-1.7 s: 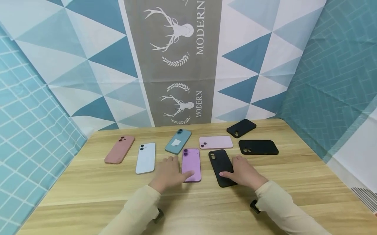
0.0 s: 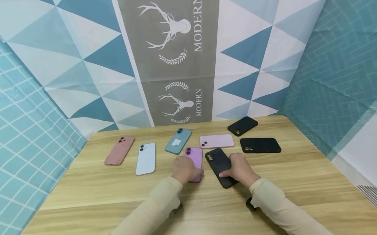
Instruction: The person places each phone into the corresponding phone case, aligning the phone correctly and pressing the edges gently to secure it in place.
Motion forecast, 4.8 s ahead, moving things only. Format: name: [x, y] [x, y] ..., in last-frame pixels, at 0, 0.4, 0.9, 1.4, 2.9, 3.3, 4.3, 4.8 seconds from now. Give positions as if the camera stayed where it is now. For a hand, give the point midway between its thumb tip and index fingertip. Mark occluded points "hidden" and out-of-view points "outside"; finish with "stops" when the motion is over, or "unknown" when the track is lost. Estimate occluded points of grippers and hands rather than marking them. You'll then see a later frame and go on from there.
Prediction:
purple phone: [195, 163] [195, 165] [194, 165] [195, 165] [199, 167] [198, 167] [192, 162] [189, 153]
black phone case: [221, 167] [219, 166] [220, 167] [220, 167] [220, 171] [218, 170] [214, 167] [211, 163]
left hand: [190, 171] [191, 174] [189, 174] [190, 175] [187, 169] [187, 168] [182, 164] [179, 154]
right hand: [222, 171] [221, 169] [221, 169] [221, 169] [223, 169] [221, 165] [219, 164] [218, 160]

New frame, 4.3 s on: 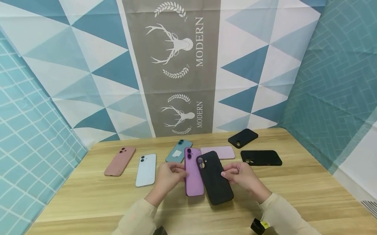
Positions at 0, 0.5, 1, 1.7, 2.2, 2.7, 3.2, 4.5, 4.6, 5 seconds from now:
purple phone: [193, 172] [190, 162] [188, 154] [189, 156] [191, 161] [192, 165] [196, 171] hidden hidden hidden
black phone case: [215, 178] [212, 173] [211, 166] [208, 162] [209, 161] [206, 164] [208, 167] [206, 171] [205, 170] [197, 162]
left hand: [183, 173] [180, 163] [176, 157] [179, 159] [185, 163] [189, 166] [193, 170] [191, 170] [191, 169] [182, 164]
right hand: [220, 174] [219, 170] [219, 163] [215, 161] [216, 161] [214, 161] [214, 162] [212, 166] [212, 166] [207, 177]

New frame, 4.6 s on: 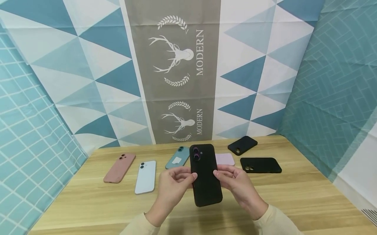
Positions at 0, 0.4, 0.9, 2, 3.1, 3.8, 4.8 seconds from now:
black phone case: [206, 175] [197, 167] [198, 167] [201, 162] [201, 161] [203, 162] [202, 164]
left hand: [191, 174] [183, 168] [183, 168] [193, 185] [192, 184] [193, 181] [192, 184]
right hand: [212, 171] [207, 182] [204, 185] [206, 180] [205, 181] [205, 183] [203, 184]

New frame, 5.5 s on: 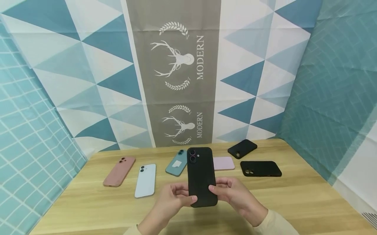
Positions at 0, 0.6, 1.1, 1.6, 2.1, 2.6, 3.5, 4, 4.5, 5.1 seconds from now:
black phone case: [202, 177] [202, 181] [205, 185] [203, 189] [206, 200] [205, 204] [207, 207] [208, 208] [205, 198] [206, 194]
left hand: [193, 195] [195, 193] [197, 195] [193, 193] [197, 196] [196, 199] [195, 197] [195, 187] [188, 177] [194, 193]
right hand: [203, 186] [205, 191] [207, 186] [206, 187] [206, 192] [208, 189] [212, 181] [211, 182] [207, 189] [209, 187]

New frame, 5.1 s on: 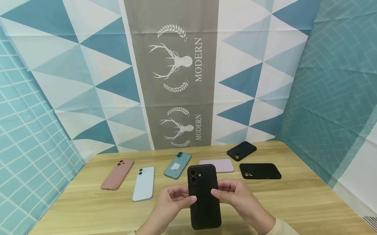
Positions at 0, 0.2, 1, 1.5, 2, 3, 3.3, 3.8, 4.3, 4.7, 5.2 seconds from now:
black phone case: [204, 196] [200, 194] [194, 198] stops
pale blue phone: [144, 183] [144, 183] [144, 183] [144, 183] [144, 183] [144, 183] [144, 183] [151, 170] [150, 171] [149, 172] [147, 173]
left hand: [192, 196] [189, 194] [183, 196] [181, 200] [178, 192] [154, 187] [141, 188] [144, 190] [144, 188] stops
right hand: [208, 189] [209, 190] [218, 185] [215, 187] [215, 187] [234, 186] [251, 192] [258, 176] [261, 169] stops

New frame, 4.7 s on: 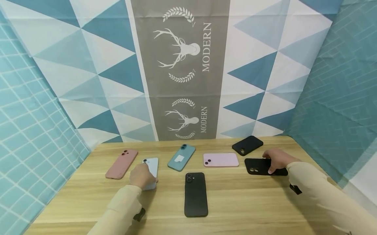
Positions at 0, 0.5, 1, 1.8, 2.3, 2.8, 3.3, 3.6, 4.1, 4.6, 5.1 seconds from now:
pale blue phone: [151, 171] [151, 171] [152, 171] [151, 172] [147, 175] [149, 175] [151, 176] [152, 175] [159, 165] [172, 155] [178, 155]
black phone case: [264, 166] [264, 166] [266, 167] [267, 166] [266, 167] [265, 166] [266, 168] [262, 170] [243, 170] [226, 168] [216, 172]
left hand: [148, 179] [147, 179] [146, 178] [143, 177] [138, 179] [139, 174] [141, 173] [142, 173] [148, 166] [162, 158] [167, 159]
right hand: [265, 166] [266, 168] [268, 169] [271, 172] [270, 172] [270, 172] [271, 165] [264, 166] [248, 169] [234, 168] [225, 171]

